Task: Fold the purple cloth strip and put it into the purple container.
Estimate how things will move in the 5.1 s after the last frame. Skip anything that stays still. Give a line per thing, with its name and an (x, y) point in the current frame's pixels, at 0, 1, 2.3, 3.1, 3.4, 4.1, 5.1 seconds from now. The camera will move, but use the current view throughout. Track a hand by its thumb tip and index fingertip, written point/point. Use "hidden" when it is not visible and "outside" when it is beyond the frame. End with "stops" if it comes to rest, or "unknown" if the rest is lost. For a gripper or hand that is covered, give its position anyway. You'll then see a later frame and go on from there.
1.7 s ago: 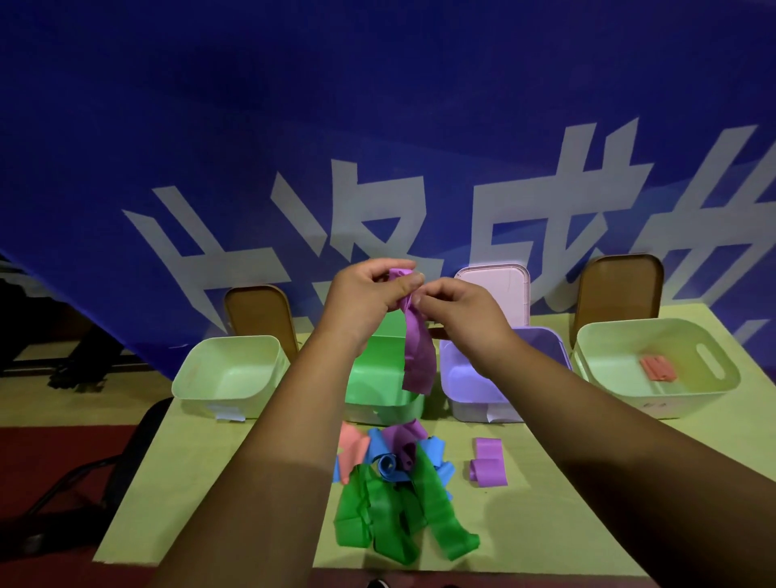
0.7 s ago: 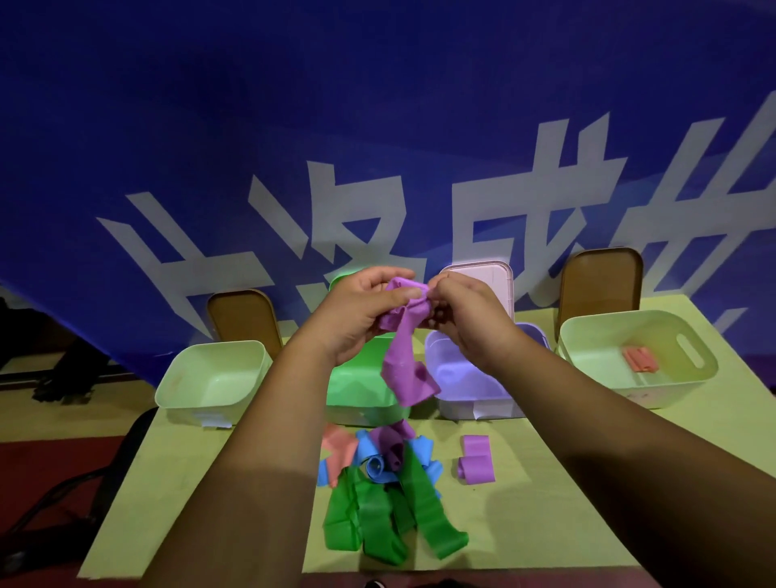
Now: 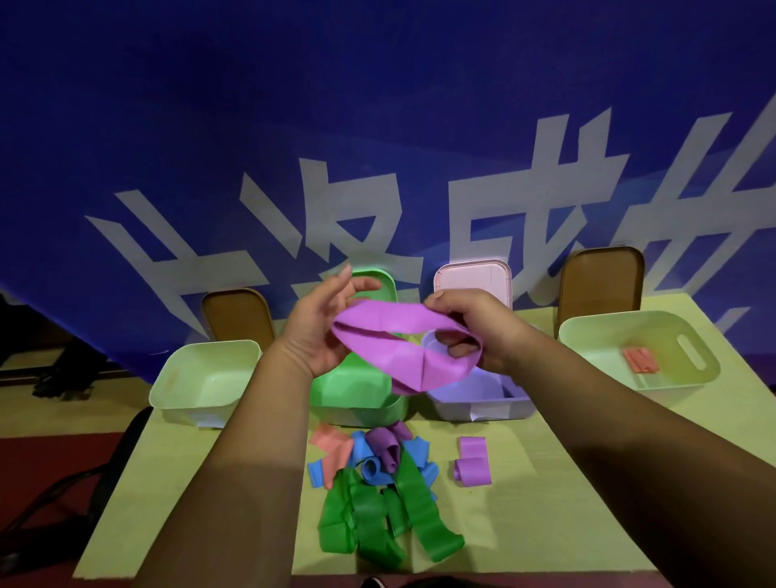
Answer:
purple cloth strip: (404, 352) (423, 310) (446, 305) (446, 295) (437, 284) (425, 287) (436, 299)
left hand: (356, 270)/(380, 290) (402, 300)/(401, 307) (429, 249)/(437, 241) (424, 221)/(429, 214) (418, 216)/(422, 212) (400, 211)/(409, 210) (413, 220)/(415, 210)
right hand: (430, 307)/(429, 316) (446, 312)/(445, 320) (475, 259)/(443, 250) (455, 224)/(442, 229) (448, 222)/(437, 226) (438, 215)/(426, 214) (440, 215)/(431, 216)

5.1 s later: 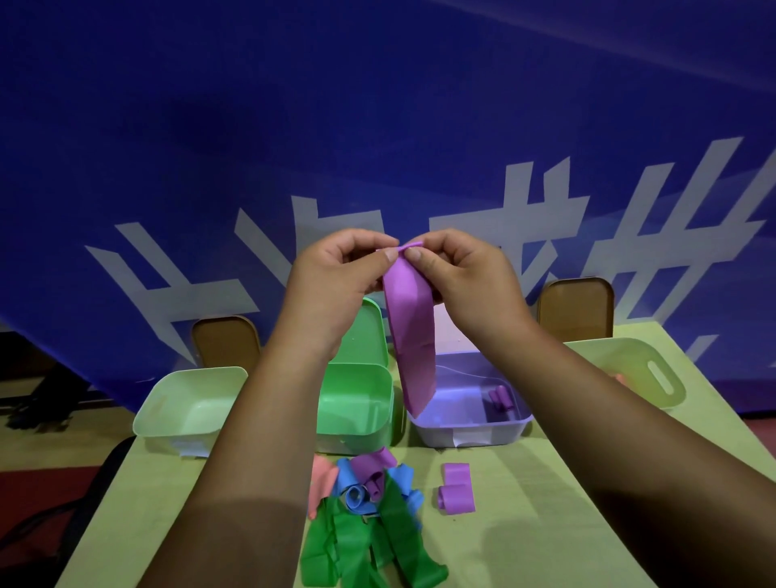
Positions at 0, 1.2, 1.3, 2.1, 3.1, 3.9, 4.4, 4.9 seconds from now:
purple cloth strip: (411, 325) (398, 312) (398, 308) (411, 300) (388, 309) (384, 317) (393, 316) (398, 316)
left hand: (390, 255)/(392, 246) (380, 254)/(387, 240) (386, 247)/(388, 236) (398, 248)/(397, 234) (377, 260)/(371, 244) (371, 270)/(364, 254) (373, 266)/(362, 250) (374, 266)/(366, 245)
right hand: (414, 251)/(406, 251) (407, 249)/(399, 246) (406, 247)/(399, 245) (411, 239)/(406, 240) (396, 244)/(393, 248) (393, 255)/(386, 258) (399, 255)/(396, 247) (402, 265)/(400, 244)

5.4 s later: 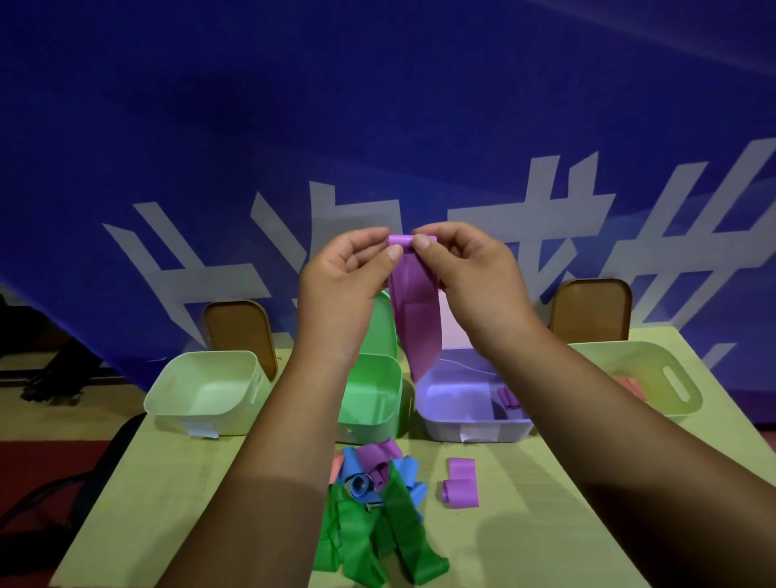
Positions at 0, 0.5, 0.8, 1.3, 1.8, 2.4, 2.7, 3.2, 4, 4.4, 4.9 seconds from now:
purple cloth strip: (416, 303) (413, 280) (416, 275) (405, 269) (383, 266) (385, 268) (384, 271) (383, 259) (414, 233) (432, 224) (443, 270)
left hand: (393, 254)/(386, 236) (409, 234)/(403, 222) (409, 227)/(413, 216) (422, 243)/(406, 215) (407, 240)/(412, 227) (401, 249)/(405, 258) (400, 255)/(402, 267) (402, 228)/(408, 243) (402, 198)/(403, 205) (428, 213)/(419, 202) (434, 246)/(420, 218)
right hand: (422, 239)/(418, 237) (434, 218)/(431, 206) (418, 217)/(427, 207) (423, 217)/(418, 200) (420, 227)/(416, 204) (416, 277)/(402, 237) (411, 279)/(395, 239) (412, 235)/(409, 208) (408, 225)/(416, 195) (417, 231)/(432, 184) (442, 222)/(436, 226)

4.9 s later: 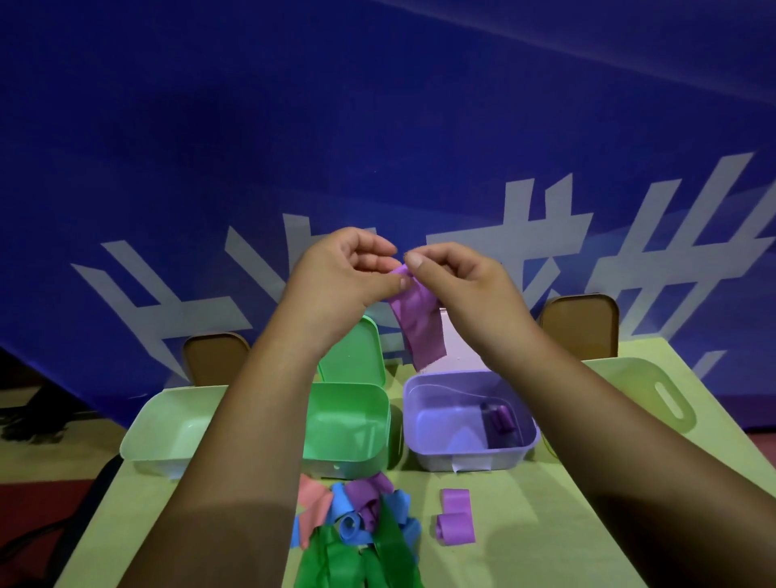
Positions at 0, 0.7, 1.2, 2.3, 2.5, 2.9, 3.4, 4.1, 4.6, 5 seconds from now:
purple cloth strip: (417, 309) (409, 324) (381, 337) (317, 307) (309, 309) (293, 310) (310, 308) (373, 293) (397, 288) (393, 294)
left hand: (406, 284)/(391, 255) (395, 301)/(385, 281) (369, 298)/(361, 284) (303, 268)/(299, 251) (295, 267)/(292, 251) (274, 261)/(277, 250) (285, 258)/(296, 265) (350, 246)/(355, 257) (376, 254)/(371, 243) (378, 262)/(367, 241)
right hand: (413, 260)/(407, 264) (415, 288)/(411, 275) (392, 302)/(390, 283) (339, 267)/(320, 261) (335, 270)/(315, 263) (317, 268)/(301, 259) (332, 257)/(308, 265) (391, 237)/(358, 262) (413, 239)/(388, 245) (399, 238)/(383, 248)

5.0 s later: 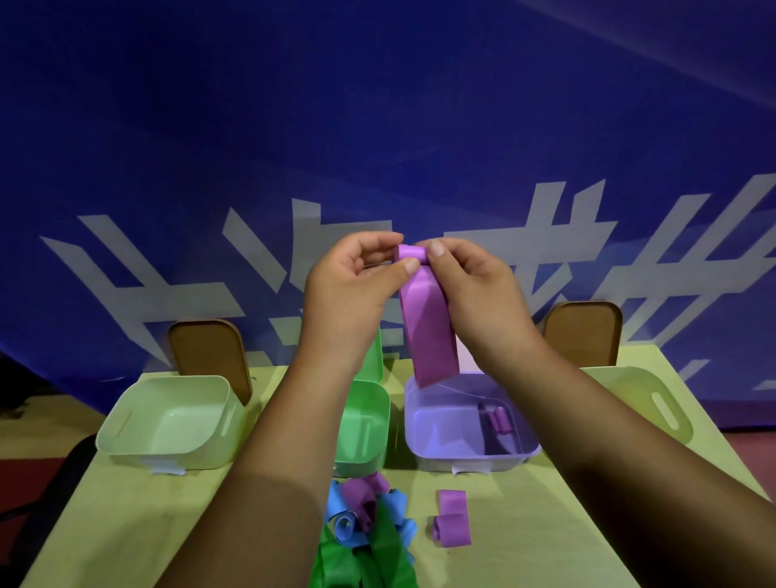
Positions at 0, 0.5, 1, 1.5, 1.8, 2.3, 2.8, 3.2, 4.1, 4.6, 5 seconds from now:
purple cloth strip: (424, 303) (412, 301) (424, 299) (420, 300) (428, 296) (426, 275) (428, 298) (420, 279) (453, 284) (450, 289) (446, 278)
left hand: (409, 267)/(398, 242) (404, 258)/(395, 243) (415, 268)/(403, 247) (421, 273)/(416, 247) (429, 278)/(428, 254) (433, 272)/(432, 258) (426, 276)/(412, 245) (429, 276)/(428, 243) (456, 290)/(455, 262) (466, 295)/(457, 271) (453, 277)/(455, 264)
right hand: (436, 243)/(416, 251) (428, 254)/(416, 240) (437, 254)/(429, 249) (443, 264)/(432, 254) (434, 262)/(431, 262) (446, 252)/(429, 267) (454, 263)/(444, 264) (436, 261)/(429, 273) (466, 270)/(451, 292) (463, 267)/(445, 290) (466, 266)/(445, 278)

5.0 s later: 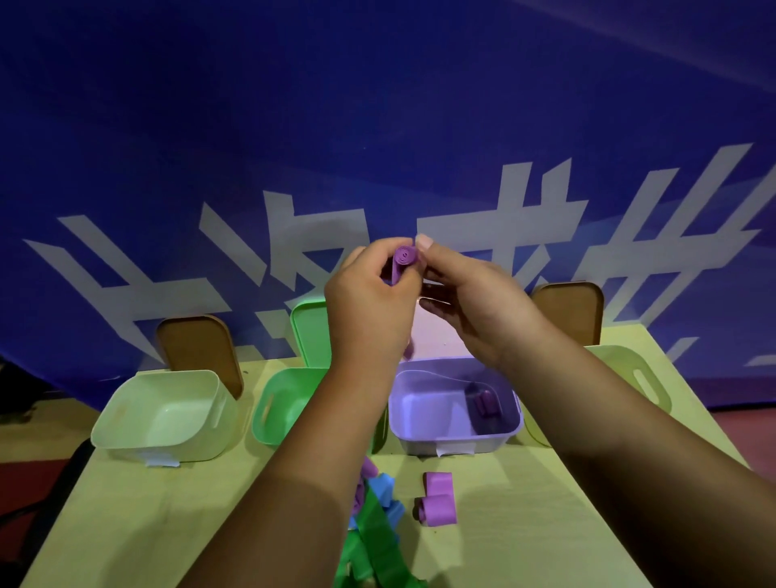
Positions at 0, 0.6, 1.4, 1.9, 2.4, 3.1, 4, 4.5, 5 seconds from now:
purple cloth strip: (405, 259) (404, 271) (395, 294) (412, 306) (412, 301) (423, 291) (461, 332) (467, 358) (472, 394)
left hand: (411, 258)/(413, 245) (400, 252)/(386, 232) (383, 278)/(379, 261) (402, 303)/(392, 276) (403, 293)/(395, 277) (414, 293)/(411, 282) (458, 341)/(458, 329) (469, 362)/(466, 356) (471, 392)/(468, 399)
right hand: (422, 246)/(406, 260) (419, 240)/(410, 239) (408, 277)/(405, 252) (424, 283)/(420, 275) (420, 290)/(425, 274) (429, 295)/(435, 284) (453, 348)/(470, 326) (469, 385)/(479, 354) (502, 366)/(504, 369)

